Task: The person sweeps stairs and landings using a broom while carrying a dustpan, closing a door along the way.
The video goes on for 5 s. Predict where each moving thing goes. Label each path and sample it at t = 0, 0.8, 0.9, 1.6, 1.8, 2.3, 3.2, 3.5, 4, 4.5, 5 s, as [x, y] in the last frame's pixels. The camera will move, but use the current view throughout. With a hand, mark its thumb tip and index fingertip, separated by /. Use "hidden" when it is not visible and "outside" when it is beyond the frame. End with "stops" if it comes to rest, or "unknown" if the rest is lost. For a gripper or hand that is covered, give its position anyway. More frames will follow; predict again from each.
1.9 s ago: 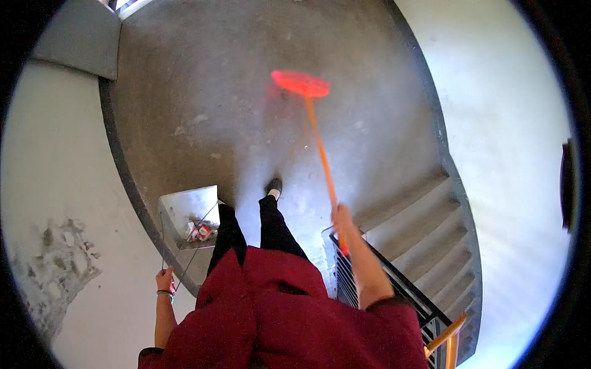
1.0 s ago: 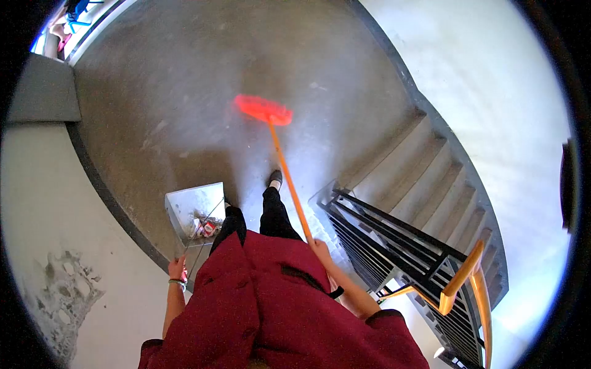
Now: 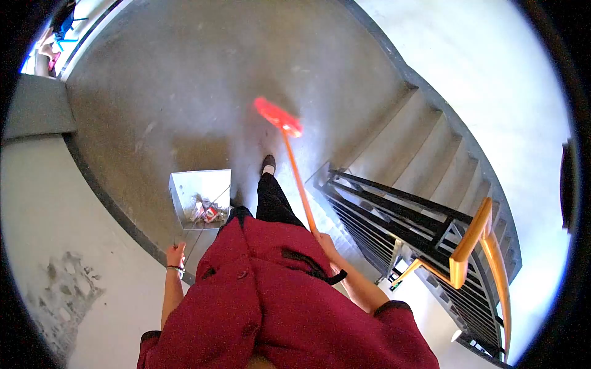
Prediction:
red broom with orange handle: [292, 159] [194, 215] [158, 224] [170, 180] [182, 203] [144, 191] [159, 194] [159, 192] [168, 207] [156, 184] [177, 223]
metal dustpan with wire handle: [201, 198] [189, 229] [180, 228] [183, 235] [190, 257] [202, 235] [186, 242] [193, 246] [208, 249] [209, 244] [208, 249]
left hand: [182, 242]/[181, 247] [200, 266]/[200, 270] [195, 263]/[195, 265] [200, 264]/[202, 266] [205, 275]/[209, 277] [230, 260]/[235, 262] [211, 264]/[216, 266] [217, 261]/[221, 263] [230, 262]/[235, 264] stops
right hand: [315, 227]/[313, 240] [195, 242]/[200, 248] [173, 241]/[179, 249] [185, 204]/[189, 206] [177, 211]/[179, 213] [166, 190]/[172, 196] [194, 192]/[201, 191] [194, 191]/[203, 190] [195, 201]/[201, 199] [182, 184]/[189, 182] [206, 219]/[213, 218]

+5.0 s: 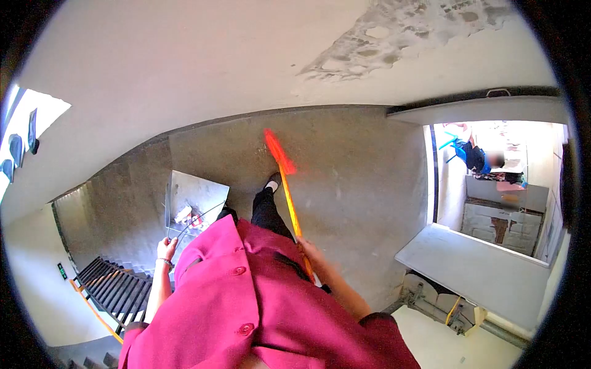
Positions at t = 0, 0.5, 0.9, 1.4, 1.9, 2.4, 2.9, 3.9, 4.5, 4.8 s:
red broom with orange handle: [285, 187] [323, 158] [273, 173] [246, 175] [246, 179] [251, 187] [275, 179] [246, 237] [220, 244] [223, 238]
metal dustpan with wire handle: [195, 203] [183, 214] [176, 228] [165, 226] [163, 227] [165, 226] [168, 207] [161, 206] [164, 206] [167, 208]
left hand: [175, 239]/[171, 245] [164, 255]/[160, 263] [158, 267]/[156, 273] [151, 268]/[150, 275] [155, 263]/[154, 270] [150, 259]/[149, 266] [146, 243]/[143, 249] [127, 233]/[122, 235] [118, 222]/[112, 222] [121, 219]/[115, 219]
right hand: [299, 236]/[299, 245] [317, 177]/[316, 185] [280, 212]/[283, 219] [249, 204]/[251, 213] [275, 224]/[281, 232] [298, 232]/[306, 232] [275, 220]/[276, 231] [228, 281]/[230, 288] [204, 293]/[207, 294] [211, 276]/[206, 284]

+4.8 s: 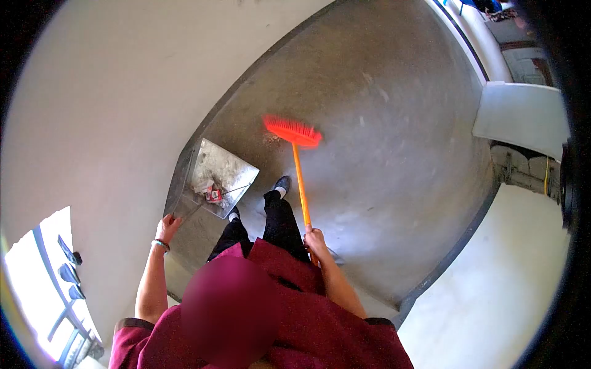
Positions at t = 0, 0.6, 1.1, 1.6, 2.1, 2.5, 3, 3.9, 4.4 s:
red broom with orange handle: [299, 175] [281, 185] [347, 177] [285, 226] [310, 186] [261, 208] [288, 156] [331, 196] [320, 244]
metal dustpan with wire handle: [221, 178] [208, 191] [220, 191] [236, 196] [212, 184] [212, 182] [211, 181] [225, 189] [242, 203]
left hand: [179, 219]/[173, 224] [182, 226]/[176, 229] [202, 226]/[196, 230] [221, 223]/[217, 224] [198, 211]/[193, 212] [199, 211]/[194, 212] [192, 212]/[188, 216] [201, 222]/[197, 225] [206, 224]/[199, 227]
right hand: [307, 224]/[305, 237] [296, 239]/[299, 247] [347, 191]/[344, 197] [307, 261]/[307, 265] [319, 215]/[317, 225] [276, 248]/[276, 256] [290, 178]/[293, 188] [331, 225]/[331, 234] [323, 284]/[320, 290]

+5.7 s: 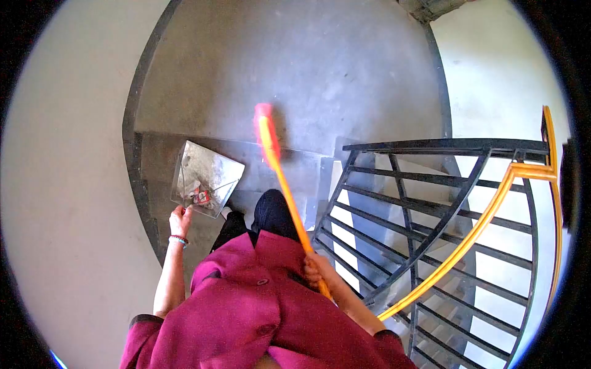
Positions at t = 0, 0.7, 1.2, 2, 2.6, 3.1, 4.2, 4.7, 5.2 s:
red broom with orange handle: [284, 185] [280, 176] [174, 126] [168, 44] [168, 63] [163, 79] [246, 157] [289, 198] [261, 195]
metal dustpan with wire handle: [207, 179] [202, 181] [171, 155] [149, 110] [146, 119] [152, 130] [204, 180] [215, 190] [225, 197]
left hand: [191, 207]/[184, 214] [174, 207]/[172, 213] [160, 184]/[160, 193] [133, 130]/[134, 135] [135, 145]/[137, 151] [137, 156]/[138, 162] [175, 199]/[173, 204] [197, 212]/[195, 218] [207, 211]/[203, 216]
right hand: [312, 251]/[311, 262] [303, 229]/[306, 236] [194, 138]/[194, 141] [176, 43]/[178, 42] [177, 64]/[180, 66] [171, 86]/[173, 88] [254, 170]/[257, 173] [299, 218]/[296, 216] [267, 205]/[264, 204]

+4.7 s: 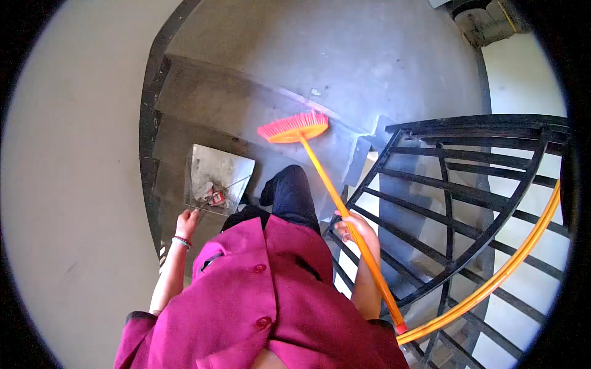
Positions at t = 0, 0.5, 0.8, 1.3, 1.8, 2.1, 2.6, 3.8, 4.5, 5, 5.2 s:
red broom with orange handle: [330, 187] [290, 186] [333, 199] [373, 220] [306, 252] [322, 244] [310, 231] [195, 235] [178, 196] [211, 231] [194, 217]
metal dustpan with wire handle: [219, 179] [233, 189] [251, 195] [275, 206] [254, 200] [247, 198] [244, 200] [166, 218] [184, 253] [185, 246] [187, 243]
left hand: [195, 213]/[193, 221] [208, 212]/[204, 219] [229, 214]/[224, 221] [243, 222]/[239, 228] [240, 216]/[238, 223] [236, 214]/[237, 219] [223, 213]/[222, 220] [170, 247]/[171, 251] [183, 288]/[184, 294] [184, 286]/[184, 293] [179, 284]/[181, 291]
right hand: [346, 218]/[340, 213] [300, 202]/[294, 199] [332, 207]/[331, 206] [372, 234]/[369, 231] [316, 275]/[307, 270] [330, 275]/[322, 268] [323, 258]/[313, 252] [216, 250]/[212, 248] [179, 199]/[185, 201] [224, 245]/[224, 243] [198, 223]/[201, 223]

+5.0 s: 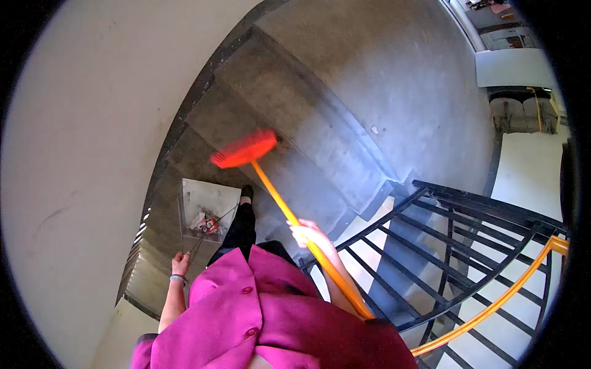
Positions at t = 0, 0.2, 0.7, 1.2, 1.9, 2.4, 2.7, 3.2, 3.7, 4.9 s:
red broom with orange handle: [281, 205] [256, 183] [318, 271] [333, 295] [270, 290] [247, 272] [240, 252] [166, 215] [208, 226] [254, 309]
metal dustpan with wire handle: [209, 208] [215, 207] [232, 239] [253, 262] [232, 239] [205, 224] [187, 213] [147, 217] [156, 222] [184, 265]
left hand: [187, 252]/[185, 259] [184, 248]/[183, 256] [186, 253]/[186, 261] [218, 261]/[214, 268] [215, 239]/[213, 244] [195, 233]/[194, 231] [169, 223]/[169, 225] [143, 245]/[144, 245] [137, 246]/[139, 250] [147, 271]/[146, 274]
right hand: [291, 224]/[288, 222] [258, 191]/[260, 192] [317, 283]/[316, 281] [329, 303]/[325, 300] [272, 319]/[265, 311] [255, 302]/[248, 298] [250, 284]/[241, 278] [174, 225]/[174, 225] [217, 242]/[217, 243] [254, 318]/[253, 315]

